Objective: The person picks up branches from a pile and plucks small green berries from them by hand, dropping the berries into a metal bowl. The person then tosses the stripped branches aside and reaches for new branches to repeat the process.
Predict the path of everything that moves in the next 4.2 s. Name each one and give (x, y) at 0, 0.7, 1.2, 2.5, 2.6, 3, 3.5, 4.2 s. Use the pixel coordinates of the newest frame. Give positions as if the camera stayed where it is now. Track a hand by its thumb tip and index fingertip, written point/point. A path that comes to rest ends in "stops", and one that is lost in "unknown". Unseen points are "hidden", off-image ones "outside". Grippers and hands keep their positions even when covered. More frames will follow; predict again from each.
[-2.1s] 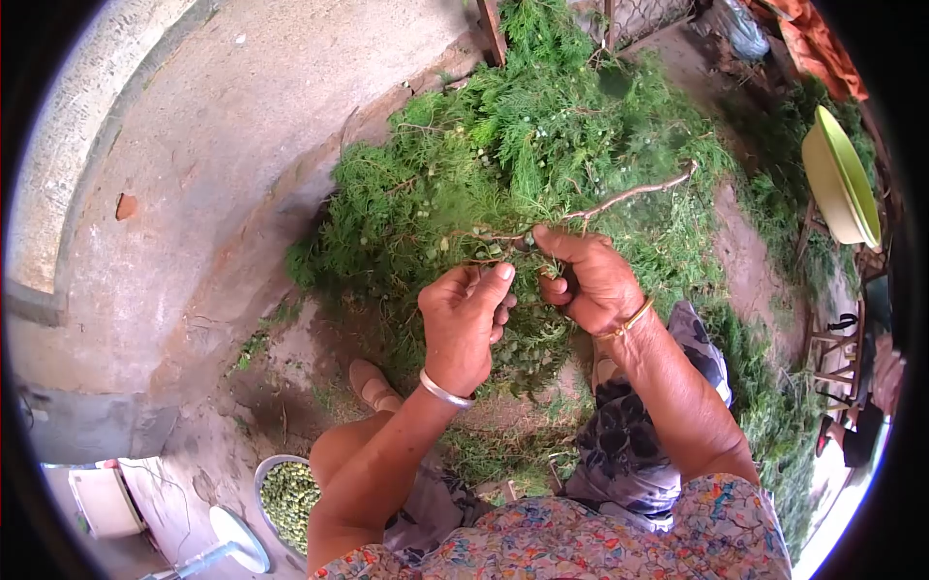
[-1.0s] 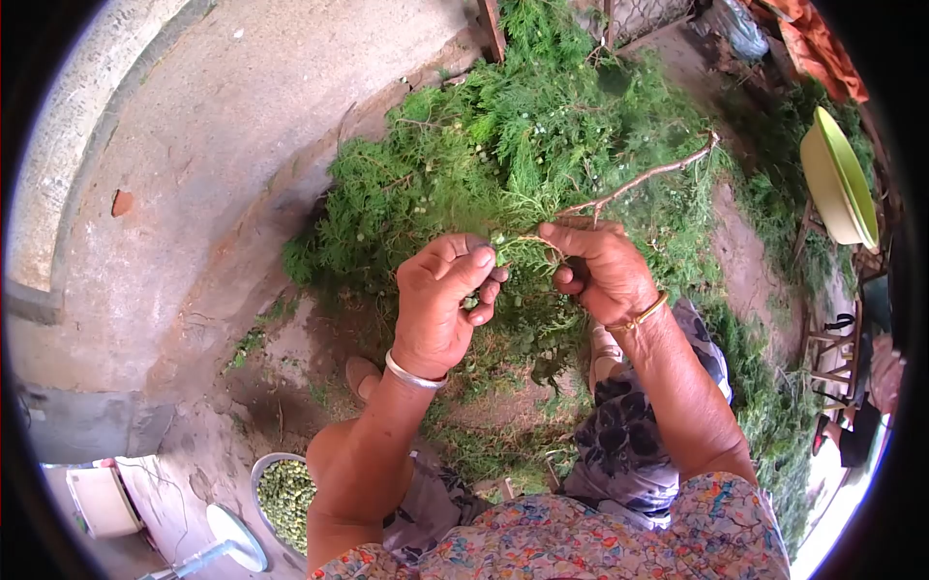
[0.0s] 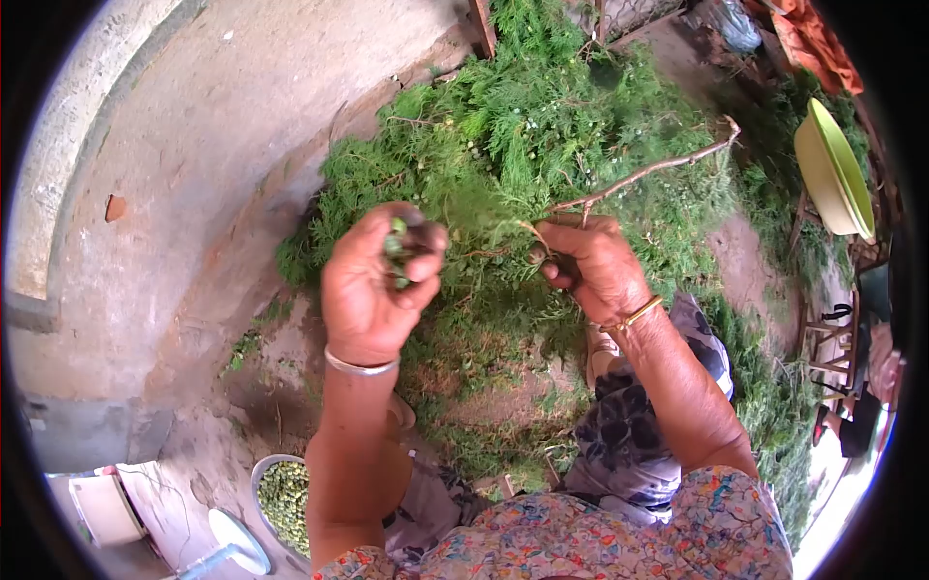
cypress branch with green berries: (555, 210) (543, 220) (537, 223) (554, 218) (554, 220) (547, 227) (556, 225) (547, 245)
handful of green berries: (398, 254) hidden hidden hidden hidden hidden (448, 301) (448, 278)
left hand: (372, 213)/(411, 214) (498, 253)/(489, 247) (480, 240)/(489, 242) (450, 254)/(444, 261) (467, 263)/(455, 263) (464, 259)/(452, 257) (461, 255)/(465, 266) (410, 232)/(452, 236)
right hand: (542, 227)/(541, 237) (512, 261)/(512, 273) (516, 250)/(519, 263) (578, 187)/(576, 205) (575, 189)/(573, 207) (564, 200)/(573, 214) (592, 194)/(585, 206) (567, 213)/(577, 211)

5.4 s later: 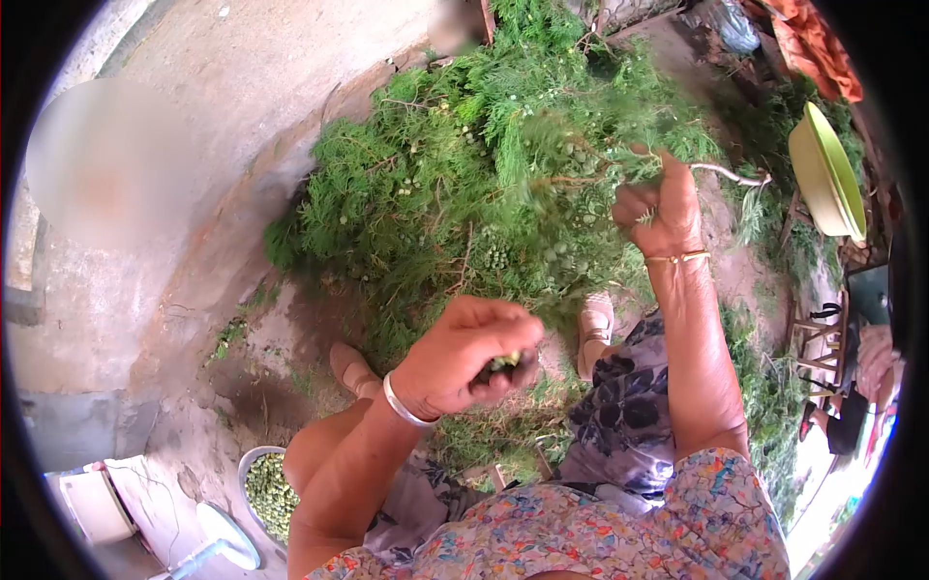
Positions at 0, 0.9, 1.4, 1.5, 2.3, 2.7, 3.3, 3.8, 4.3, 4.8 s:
cypress branch with green berries: (598, 177) (573, 199) (574, 199) (576, 201) (590, 181) (569, 199) (607, 182) (576, 205) (543, 241) (547, 237)
handful of green berries: (501, 362) (505, 335) (506, 321) (512, 327) (477, 344) (481, 342) (488, 337) hidden hidden hidden
left hand: (532, 329)/(524, 357) (511, 288)/(502, 264) (533, 283)/(534, 286) (537, 289)/(539, 295) (496, 306)/(504, 310) (507, 283)/(497, 278) (496, 307)/(517, 320) (497, 302)/(502, 306) (506, 291)/(509, 260) (530, 276)/(517, 250)
right hand: (652, 149)/(633, 150) (618, 167)/(602, 176) (611, 171)/(595, 179) (612, 170)/(594, 175) (637, 160)/(613, 160) (609, 169)/(589, 174) (657, 157)/(650, 166) (608, 172)/(596, 186) (560, 205)/(552, 217) (561, 208)/(550, 218)

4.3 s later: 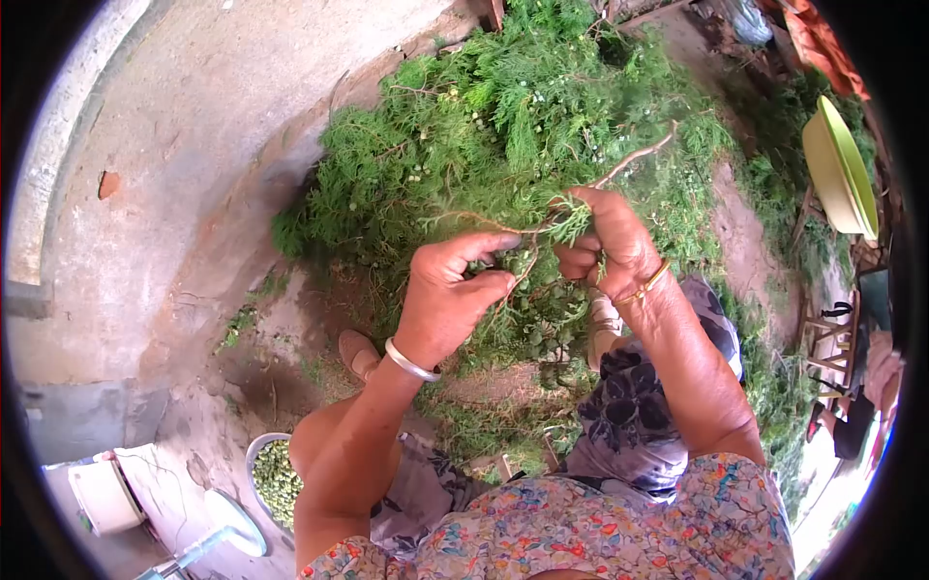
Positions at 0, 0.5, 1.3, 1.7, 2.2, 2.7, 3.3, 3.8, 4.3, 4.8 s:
cypress branch with green berries: (552, 226) (556, 222) (554, 236) (555, 226) (563, 215) (537, 282) (565, 316) (629, 322) (663, 333) (678, 349)
handful of green berries: hidden hidden hidden hidden (446, 294) (204, 457) hidden hidden hidden hidden
left hand: (513, 277)/(516, 246) (538, 263)/(525, 236) (530, 268)/(523, 263) (528, 284)/(521, 293) (440, 251)/(463, 261) (183, 438)/(193, 435) (260, 546)/(262, 540) (329, 529)/(308, 514) (559, 423)/(549, 386) (584, 406)/(569, 415)
right hand: (569, 190)/(560, 202) (571, 193)/(559, 204) (540, 205)/(565, 242) (558, 188)/(564, 207) (577, 176)/(578, 191) (548, 225)/(542, 227) (590, 276)/(571, 267) (688, 276)/(674, 276) (706, 291)/(685, 289) (702, 290)/(684, 288)

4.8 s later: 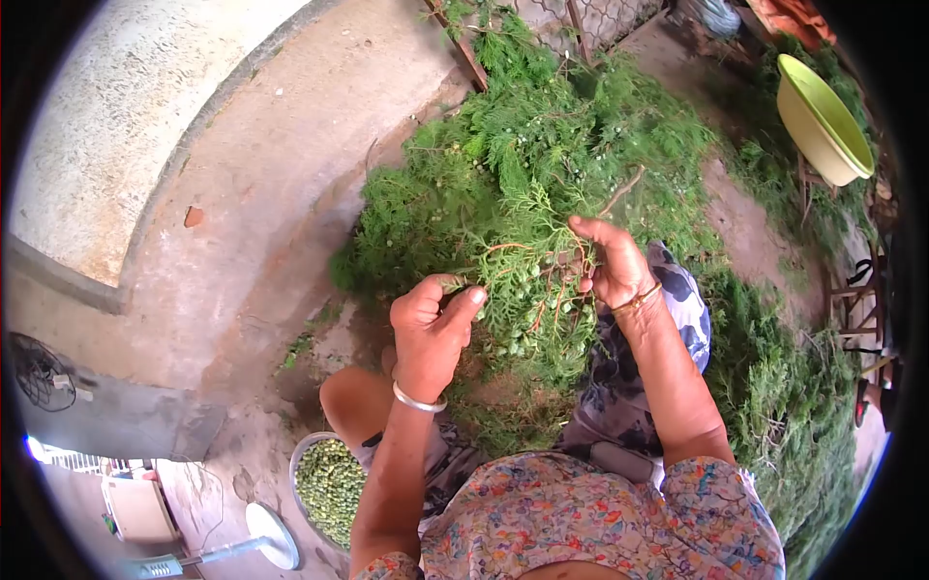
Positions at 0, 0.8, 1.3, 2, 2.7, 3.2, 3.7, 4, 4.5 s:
cypress branch with green berries: (559, 258) (566, 244) (540, 267) (543, 272) (539, 276) (532, 276) (558, 250) (556, 255) (553, 263)
left hand: (477, 288)/(474, 300) (419, 338)/(425, 328) (498, 308)/(490, 291) (518, 289)/(508, 281) (524, 310)/(520, 295) (518, 304)/(518, 308) (463, 345)/(476, 346) (487, 327)/(493, 322) (498, 292)/(505, 277)
right hand: (575, 218)/(572, 224) (590, 206)/(580, 213) (554, 230)/(546, 232) (538, 245)/(529, 251) (530, 254)/(521, 260) (530, 255)/(535, 264) (569, 220)/(565, 226) unknown

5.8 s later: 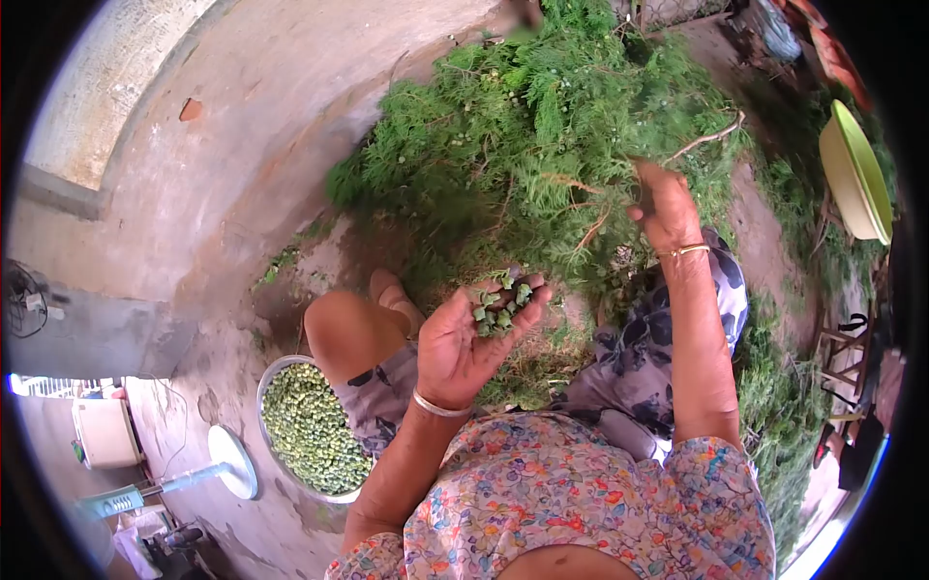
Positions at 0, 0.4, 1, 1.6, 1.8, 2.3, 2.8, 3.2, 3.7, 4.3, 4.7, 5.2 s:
cypress branch with green berries: (610, 196) (568, 217) (573, 222) (583, 217) (570, 227) (582, 206) (574, 214) (591, 201) (552, 247) (550, 252) (547, 243) (560, 250)
handful of green berries: (501, 302) (495, 317) (529, 280) (511, 251) (513, 249) (521, 253) (521, 259) (514, 273) (518, 296) (527, 296) (521, 303) (359, 383)
left hand: (470, 283)/(514, 276) (492, 290)/(505, 294) (536, 247)/(546, 259) (486, 222)/(506, 215) (487, 218)/(512, 209) (501, 225)/(517, 220) (514, 239)/(521, 238) (463, 241)/(527, 246) (492, 251)/(524, 263) (488, 247)/(535, 261) (511, 271)/(532, 283) (337, 368)/(352, 360)
right hand: (639, 162)/(628, 164) (576, 196)/(568, 189) (544, 254)/(544, 227) (546, 251)/(548, 228) (535, 259)/(542, 237) (554, 225)/(555, 230) (546, 236)/(550, 230) (550, 215)/(558, 214) (520, 278)/(530, 258) (524, 276)/(529, 262) (525, 269)/(528, 258) (544, 212)/(552, 215)

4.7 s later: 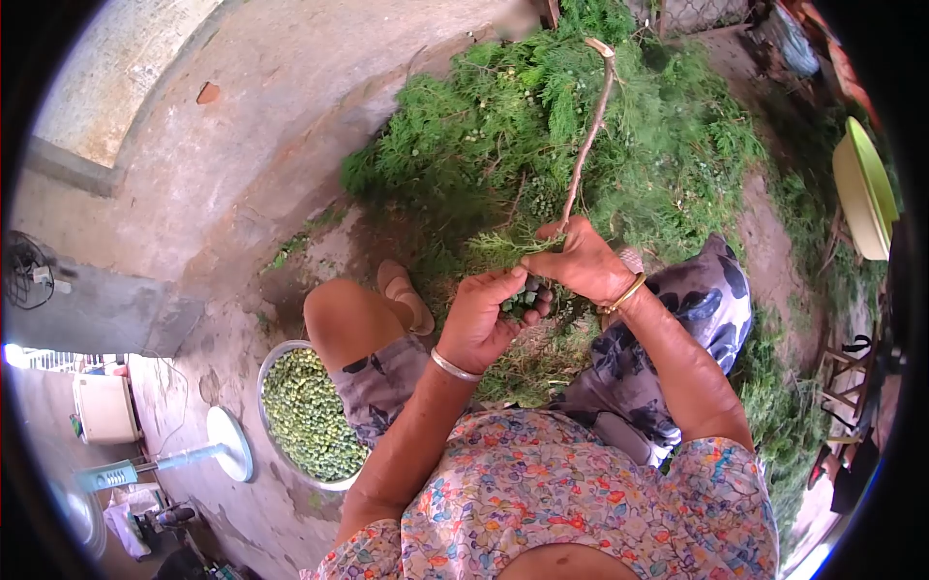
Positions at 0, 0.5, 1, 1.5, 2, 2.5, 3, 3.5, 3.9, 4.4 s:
cypress branch with green berries: (552, 239) (565, 248) (550, 255) (556, 218) (565, 208) (588, 198) (588, 205) (595, 205) (595, 215) (591, 231)
handful of green berries: (523, 297) (357, 367) hidden hidden hidden hidden hidden hidden hidden hidden
left hand: (514, 264)/(535, 278) (336, 351)/(352, 345) (259, 438)/(261, 433) (337, 358)/(338, 349) (537, 271)/(521, 261) (502, 280)/(501, 284) (516, 280)/(510, 267) (545, 304)/(542, 298) (528, 305)/(521, 318) (533, 331)/(526, 348)
right hand: (528, 264)/(532, 253) (551, 209)/(559, 213) (549, 216)/(554, 224) (592, 176)/(577, 192) (596, 177)/(577, 193) (617, 167)/(608, 180) (622, 175)/(617, 183) (626, 171)/(625, 184) (622, 181)/(618, 181) (610, 189)/(606, 188)

